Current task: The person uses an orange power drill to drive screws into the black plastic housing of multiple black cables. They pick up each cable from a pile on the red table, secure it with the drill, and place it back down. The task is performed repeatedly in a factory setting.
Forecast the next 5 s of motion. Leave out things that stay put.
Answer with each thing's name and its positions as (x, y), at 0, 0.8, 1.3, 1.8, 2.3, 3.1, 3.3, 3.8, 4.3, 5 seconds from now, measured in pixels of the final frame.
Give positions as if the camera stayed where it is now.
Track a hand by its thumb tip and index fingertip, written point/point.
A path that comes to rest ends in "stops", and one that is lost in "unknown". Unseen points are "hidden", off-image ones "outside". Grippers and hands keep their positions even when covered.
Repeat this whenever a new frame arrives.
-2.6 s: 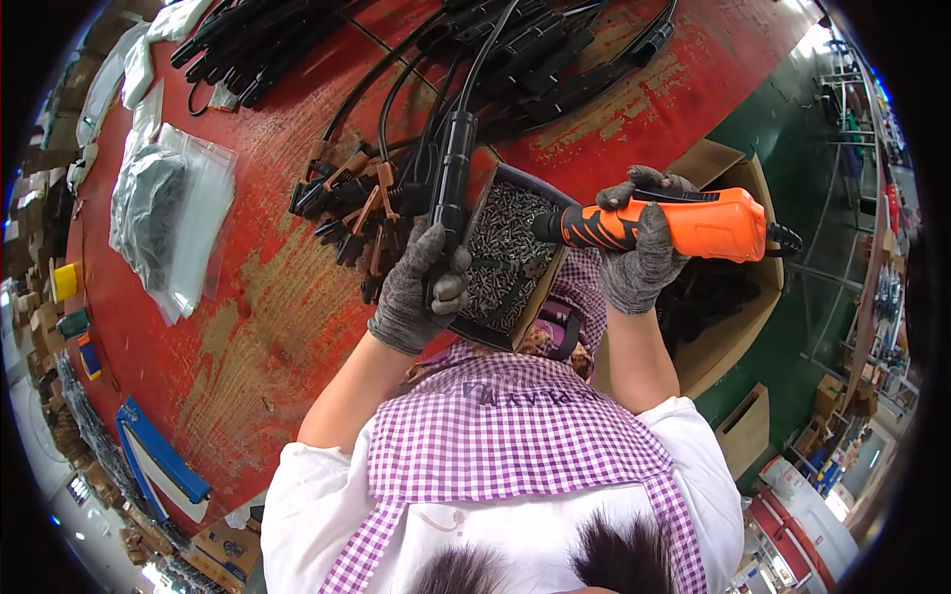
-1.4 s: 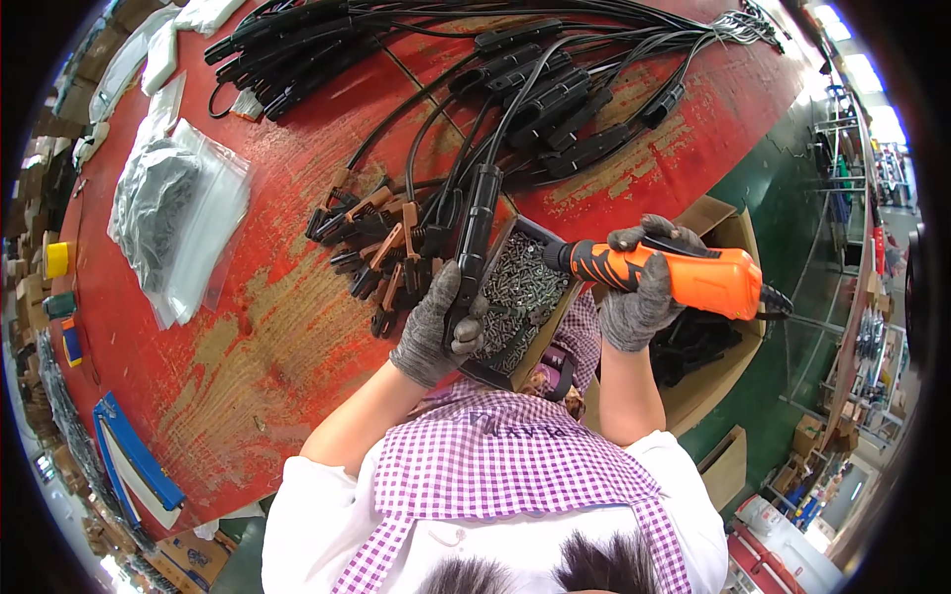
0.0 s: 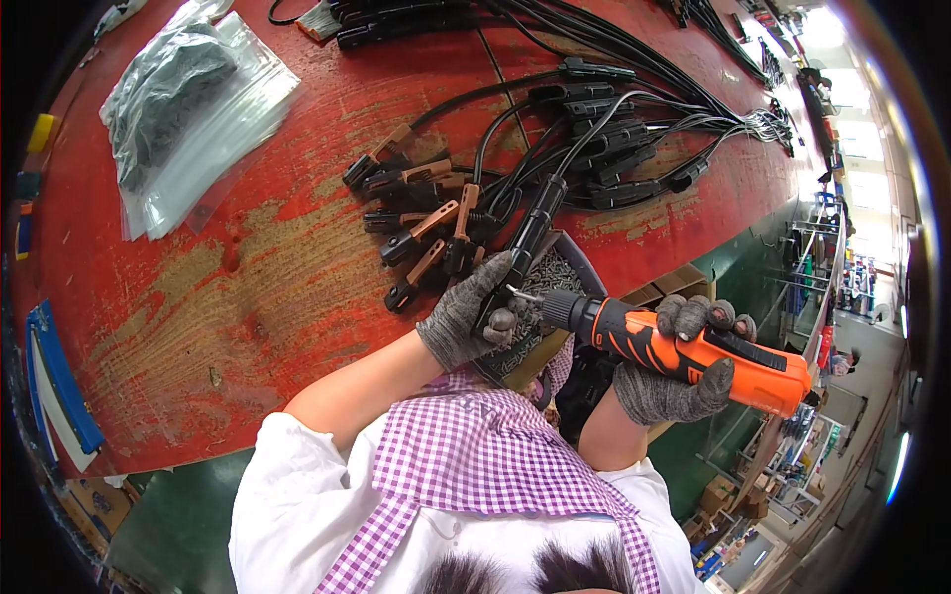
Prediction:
orange power drill: (681, 349) (678, 343) (679, 341) (678, 339) (685, 315) (690, 322) (694, 315) (712, 319) (703, 362) (679, 344)
black cable with clamp and plastic housing: (528, 245) (525, 242) (525, 243) (525, 243) (525, 241) (531, 242) (532, 243) (537, 243) outside outside
left hand: (502, 259)/(522, 267) (508, 268)/(519, 277) (511, 265)/(520, 268) (512, 267)/(519, 266) (513, 262)/(523, 268) (509, 262)/(521, 276) (504, 261)/(520, 279) (506, 259)/(518, 272) (409, 15)/outside (388, 135)/(373, 129)
right hand: (722, 373)/(743, 323) (719, 362)/(742, 312) (720, 360)/(737, 307) (715, 361)/(736, 306) (721, 319)/(735, 268) (671, 352)/(705, 288) (657, 344)/(691, 277) (663, 332)/(664, 277) (704, 363)/(708, 336) (672, 348)/(676, 317)

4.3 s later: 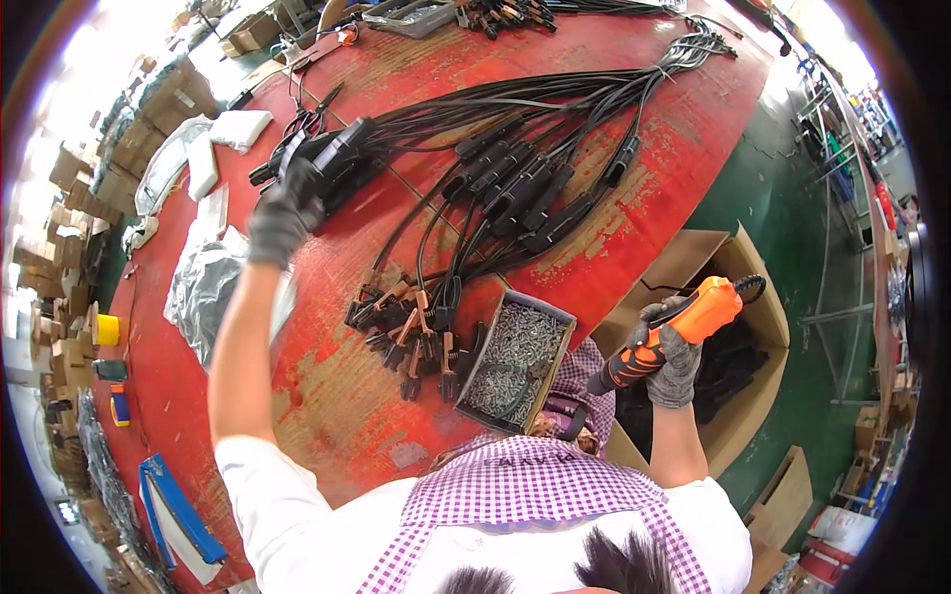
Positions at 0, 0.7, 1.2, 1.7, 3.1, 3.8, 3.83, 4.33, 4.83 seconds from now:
orange power drill: (672, 331) (625, 330) (590, 342) (615, 346) (578, 343) (626, 319) (633, 324) (624, 328) (619, 322)
black cable with clamp and plastic housing: (324, 156) (319, 131) (319, 131) (319, 131) (319, 131) (319, 131) (319, 131) hidden hidden
black cable with clamp and plastic housing: (363, 300) (361, 288) (470, 334) (546, 342) (505, 324) (462, 322) (457, 321) (477, 321) (480, 320)
left hand: (318, 207)/(312, 172) (369, 278)/(359, 278) (470, 307)/(482, 315) (486, 213)/(489, 210) (508, 277)/(520, 295) (443, 327)/(486, 325) (443, 331)/(484, 329) (458, 351)/(482, 349) (460, 350)/(485, 352)
right hand: (666, 332)/(670, 302) (612, 338)/(617, 306) (569, 365)/(565, 338) (601, 382)/(586, 347) (566, 365)/(547, 338) (622, 325)/(612, 297) (634, 328)/(626, 298) (610, 319)/(628, 290) (603, 318)/(617, 290)

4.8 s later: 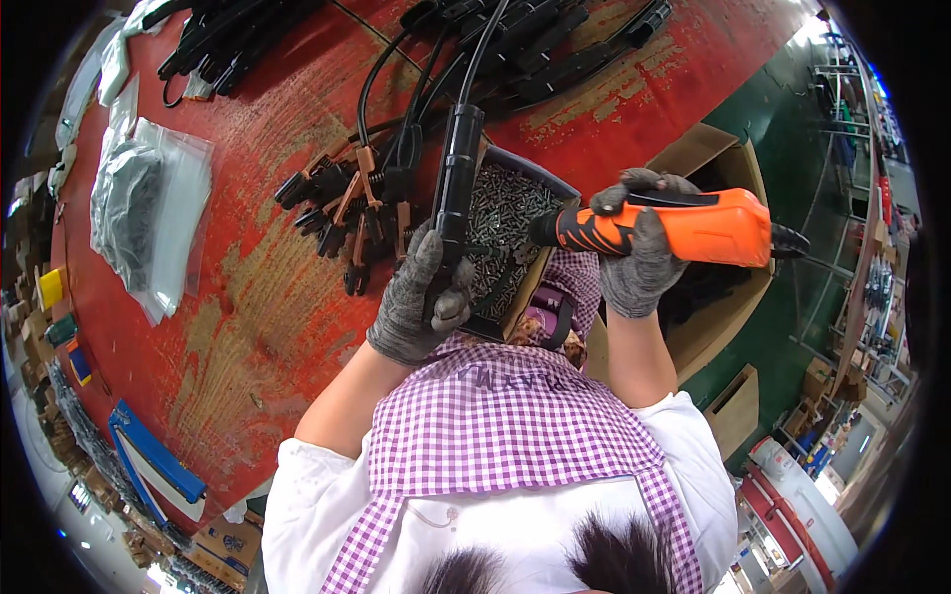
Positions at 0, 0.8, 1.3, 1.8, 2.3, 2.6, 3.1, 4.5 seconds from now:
orange power drill: (666, 229) (647, 280) (630, 284) (611, 305) (601, 284) (556, 300) (511, 332) (677, 212)
black cable with clamp and plastic housing: (453, 193) (477, 190) (480, 190) (482, 187) (483, 188) (487, 188) (497, 189) outside
left hand: (421, 233)/(456, 234) (419, 226)/(466, 247) (419, 226)/(461, 251) (438, 230)/(458, 233) (439, 229)/(463, 233) (443, 228)/(463, 229) (448, 231)/(474, 231) (397, 203)/(363, 172)
right hand: (645, 217)/(668, 181) (742, 314)/(755, 212) (712, 329)/(725, 221) (642, 370)/(683, 223) (606, 342)/(641, 193) (527, 353)/(559, 206) (480, 372)/(518, 255) (648, 242)/(642, 174)

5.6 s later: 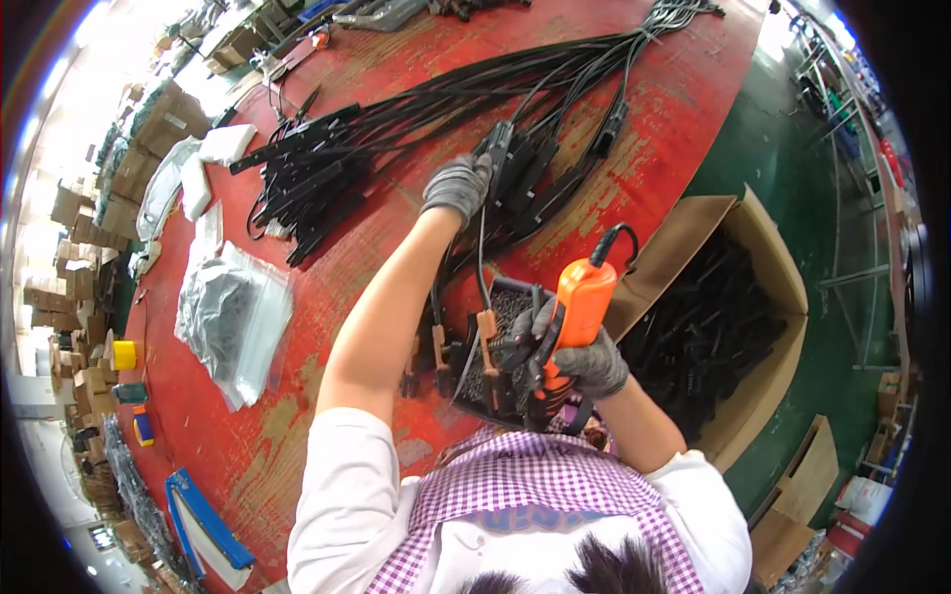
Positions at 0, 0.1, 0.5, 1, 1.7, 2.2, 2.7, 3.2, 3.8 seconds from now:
orange power drill: (572, 330) (574, 328) (550, 336) (573, 336) (628, 308) (617, 303) (608, 296) (607, 319) (550, 347)
black cable with clamp and plastic housing: (489, 349) (489, 346) (478, 335) (478, 342) (410, 322) (466, 316) (463, 315) stops
left hand: (481, 162)/(466, 172) (490, 152)/(465, 170) (514, 173)/(515, 188) (496, 198)/(513, 207) (412, 325)/(451, 317) (461, 354)/(475, 349) (464, 354)/(478, 346) (450, 348)/(483, 354) (463, 348)/(482, 353)
right hand: (557, 362)/(540, 330) (560, 365)/(542, 333) (529, 375)/(514, 334) (547, 378)/(538, 335) (632, 301)/(628, 261) (588, 299)/(606, 268) (567, 296)/(589, 262) (626, 315)/(636, 260) (591, 362)/(594, 290)

